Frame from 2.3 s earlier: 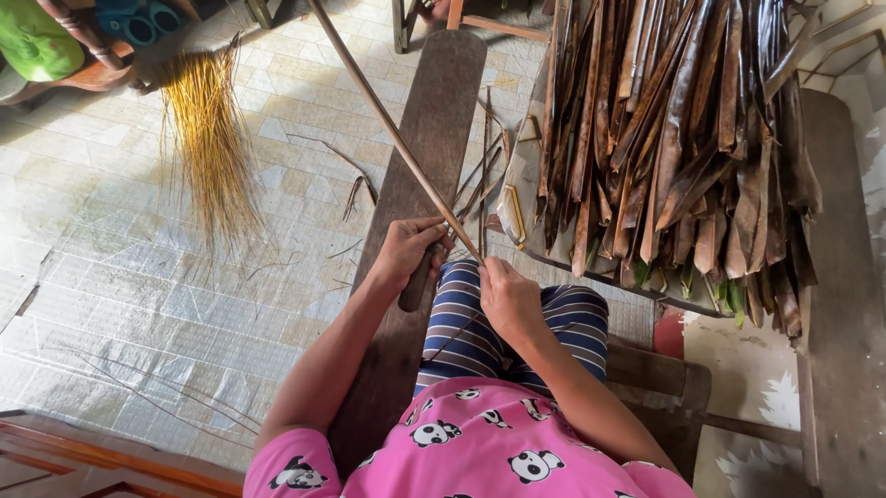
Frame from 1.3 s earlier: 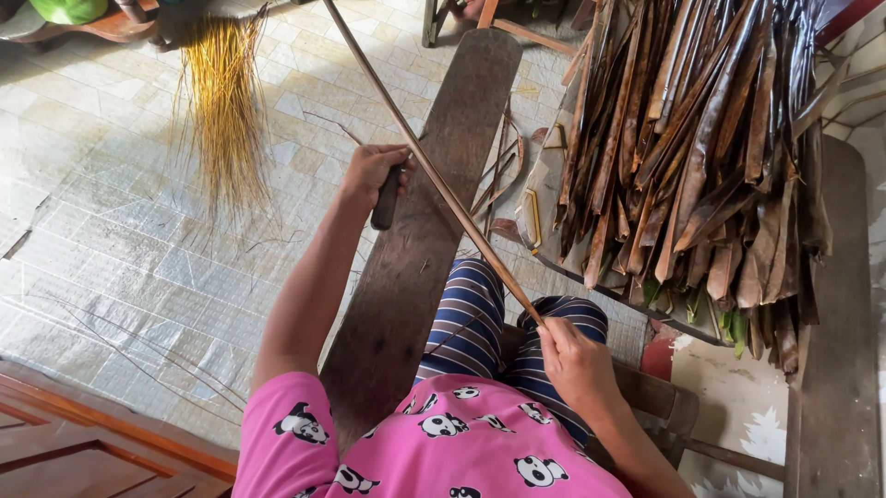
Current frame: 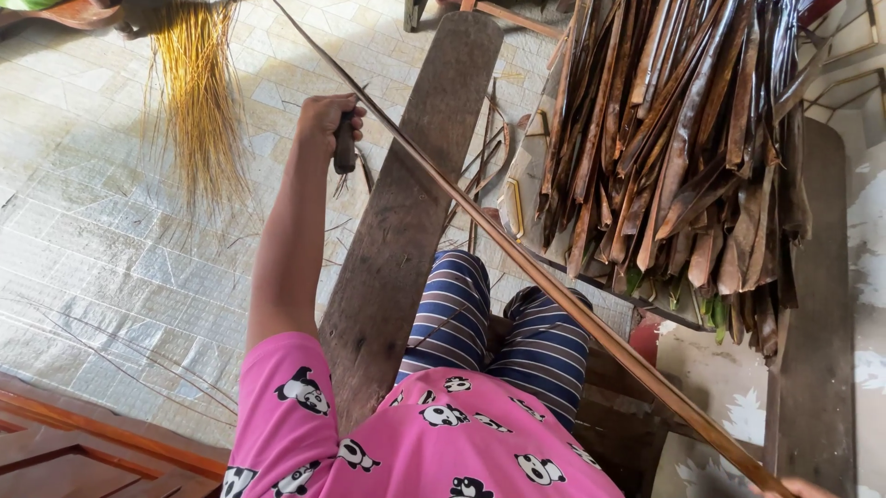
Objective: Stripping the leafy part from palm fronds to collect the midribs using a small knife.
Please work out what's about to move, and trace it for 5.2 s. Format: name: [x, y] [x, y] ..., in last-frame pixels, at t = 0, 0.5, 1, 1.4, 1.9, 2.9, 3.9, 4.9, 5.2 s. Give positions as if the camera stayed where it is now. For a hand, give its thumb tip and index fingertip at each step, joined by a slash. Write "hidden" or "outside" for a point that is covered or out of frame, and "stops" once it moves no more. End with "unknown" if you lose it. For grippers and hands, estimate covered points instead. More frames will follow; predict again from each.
small dark-handled knife: [346, 133] [303, 109] [255, 103] [399, 229] [438, 228] [420, 212] [402, 201] [428, 244] [429, 239]
dried palm frond with thin midrib: [509, 249] [528, 263] [557, 283] [430, 206] [402, 162] [252, 165] [257, 119] [445, 165] [446, 167]
brown palm leaf strips: hidden hidden hidden hidden hidden [455, 108] [485, 37] [478, 142] [484, 127]
left hand: [354, 98]/[355, 97] [317, 73]/[317, 76] [261, 61]/[260, 63] [428, 170]/[422, 187] [468, 204]/[461, 228] [434, 193]/[447, 198] [412, 176]/[418, 184] [451, 211]/[448, 227] [454, 212]/[451, 227]

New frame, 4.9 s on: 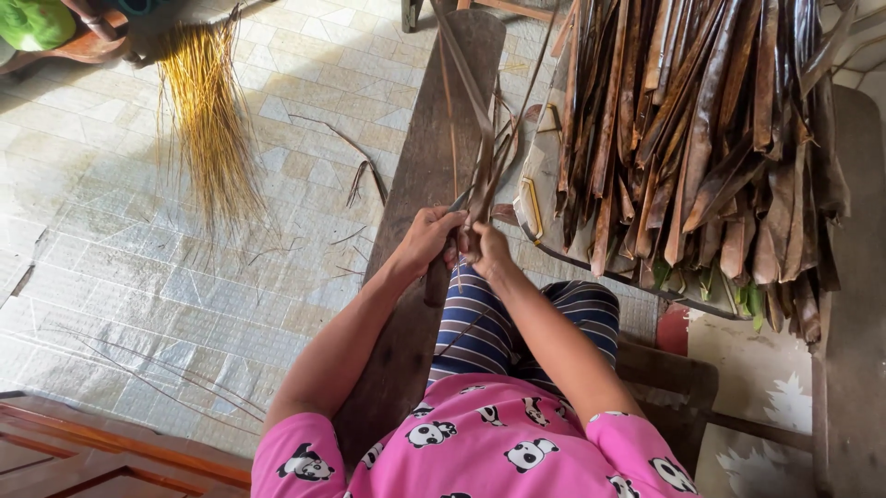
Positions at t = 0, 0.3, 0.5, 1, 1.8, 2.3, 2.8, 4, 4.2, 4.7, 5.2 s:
small dark-handled knife: [444, 249] [445, 244] [444, 252] [446, 257] [457, 268] [442, 245] [426, 235] [445, 252] stops
dried palm frond with thin midrib: [455, 166] [457, 170] [468, 171] [471, 172] [481, 193] [489, 205] [476, 257] [463, 187] [463, 184] [456, 192] [460, 207]
brown palm leaf strips: [487, 138] [491, 122] [491, 122] [515, 117] hidden hidden hidden hidden hidden hidden hidden
left hand: [465, 213]/[464, 230] [469, 215]/[467, 231] [475, 223]/[471, 240] [476, 226]/[472, 245] [491, 235]/[488, 249] [460, 207]/[461, 210] [439, 196]/[442, 202] [456, 206]/[463, 207] [456, 214]/[462, 213] [465, 217]/[467, 207] [463, 220]/[467, 210]
right hand: [473, 221]/[471, 223] [493, 197]/[503, 201] [488, 203]/[505, 197] [489, 203]/[487, 207] [488, 173]/[470, 175] [493, 210]/[487, 213] [573, 380]/[569, 377] [480, 218]/[478, 215] [481, 212]/[483, 207] [477, 213]/[477, 213] [476, 216]/[475, 217]

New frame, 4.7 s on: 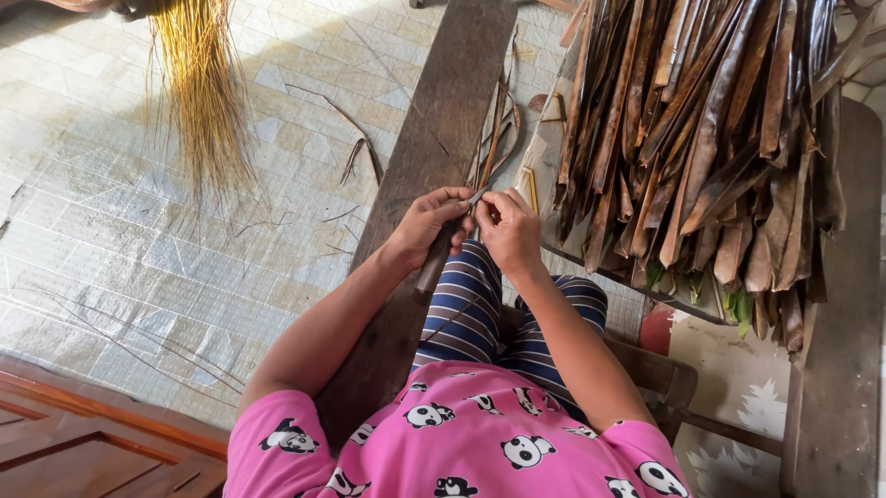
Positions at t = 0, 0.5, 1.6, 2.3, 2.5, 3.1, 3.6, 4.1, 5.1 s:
small dark-handled knife: [444, 246] [443, 244] [424, 226] [371, 166] [346, 138] [441, 243] [441, 250] [441, 246] [408, 193]
dried palm frond with thin midrib: [461, 177] [464, 192] [454, 196] [444, 210] [451, 210] [475, 195] [477, 203] [475, 203] [459, 195]
left hand: [468, 203]/[471, 193] [466, 206]/[470, 196] [440, 186]/[441, 179] [383, 126]/[384, 119] [355, 99]/[359, 95] [460, 200]/[464, 183] [470, 211]/[477, 200] [468, 209]/[472, 203] [435, 155]/[438, 150]
right hand: [481, 200]/[482, 199] [479, 203]/[479, 204] [471, 223]/[471, 222] [473, 235]/[475, 236] [484, 237]/[482, 241] [484, 210]/[481, 210] [479, 211]/[478, 208] [478, 216]/[478, 217] [478, 222]/[476, 224]

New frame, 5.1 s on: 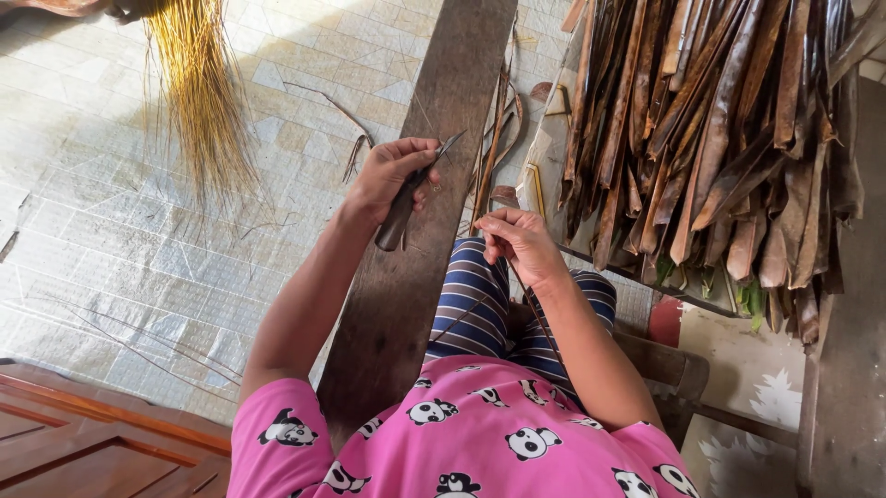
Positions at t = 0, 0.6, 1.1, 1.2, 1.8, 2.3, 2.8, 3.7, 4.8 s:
small dark-handled knife: [408, 194] [337, 119] [420, 230] [433, 240] [408, 210] [356, 150] [438, 237] [395, 194] [446, 238]
dried palm frond with thin midrib: [460, 194] [472, 214] [475, 198] [477, 199] [470, 206] [475, 218] [477, 198] [480, 197] [471, 190]
left hand: [434, 154]/[437, 149] [345, 74]/[350, 66] [451, 190]/[458, 174] [464, 204]/[472, 192] [437, 169]/[441, 163] [371, 108]/[378, 102] [468, 201]/[473, 192] [422, 142]/[428, 131] [469, 200]/[473, 190]
right hand: [480, 221]/[479, 223] [491, 237]/[486, 240] [488, 214]/[486, 215] [486, 213]/[485, 215] [487, 229]/[489, 231] [493, 238]/[493, 242] [482, 210]/[481, 211] [489, 208]/[487, 213] [484, 196]/[482, 197]

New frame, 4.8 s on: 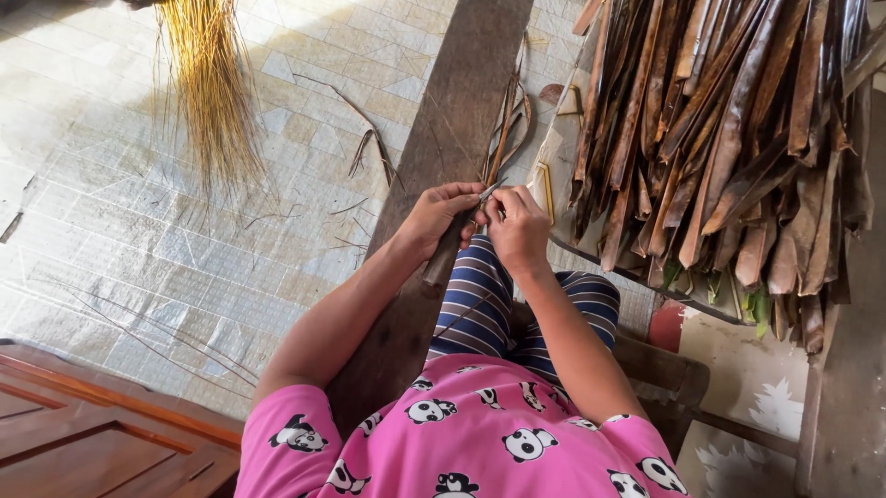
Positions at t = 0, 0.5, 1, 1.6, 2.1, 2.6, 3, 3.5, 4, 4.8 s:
small dark-handled knife: [454, 235] [433, 218] [406, 199] [452, 238] [451, 236] [438, 231] [418, 210] [439, 234] [422, 219] [458, 246]
dried palm frond with thin midrib: [482, 188] [471, 186] [475, 210] [486, 195] [484, 194] [482, 195] [472, 207] [488, 196] [477, 204] [491, 197]
left hand: [479, 198]/[483, 189] [454, 177]/[456, 172] [415, 151]/[418, 144] [480, 203]/[487, 191] [479, 202]/[485, 195] [470, 193]/[476, 188] [437, 166]/[442, 157] [470, 199]/[477, 185] [445, 175]/[450, 166] [485, 208]/[490, 203]
right hand: [494, 194]/[492, 195] [484, 207]/[485, 209] [491, 231]/[492, 233] [490, 204]/[491, 205] [488, 206]/[489, 209] [489, 216]/[490, 221] [491, 238]/[492, 244] [493, 213]/[493, 217] [493, 232]/[490, 232] [506, 221]/[505, 222]

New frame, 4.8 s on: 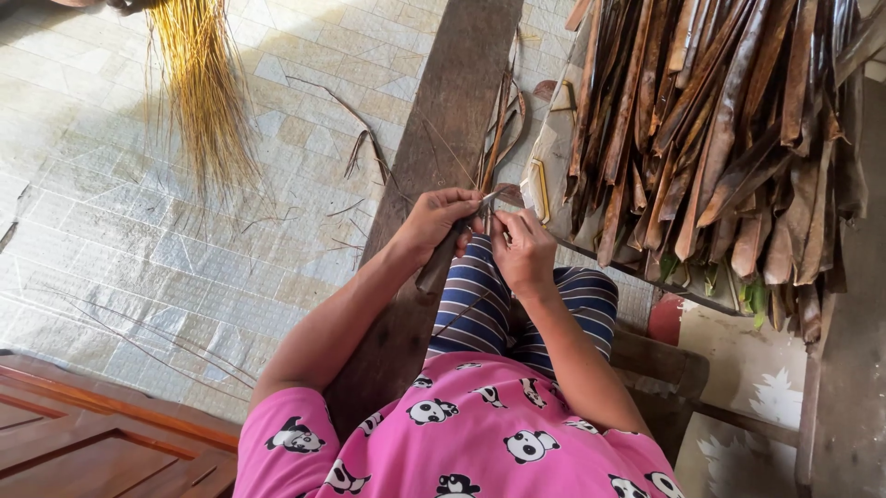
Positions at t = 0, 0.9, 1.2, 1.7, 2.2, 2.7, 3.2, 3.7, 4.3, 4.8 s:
small dark-handled knife: [450, 241] [446, 240] [440, 233] [430, 232] [413, 198] [449, 242] [439, 236] [398, 198] [441, 238] [422, 219]
left hand: [476, 202]/[480, 197] [475, 204]/[484, 190] [467, 193]/[474, 184] [455, 188]/[463, 175] [423, 157]/[429, 144] [480, 205]/[485, 196] [470, 197]/[476, 190] [405, 154]/[411, 142] [472, 202]/[478, 194] [446, 180]/[450, 174]
right hand: [496, 214]/[495, 215] [499, 215]/[498, 213] [494, 219]/[492, 216] [492, 225]/[490, 221] [498, 236]/[495, 233] [493, 209]/[493, 211] [489, 214]/[488, 219] [485, 232]/[487, 237] [484, 212]/[484, 215] [483, 227]/[483, 232]

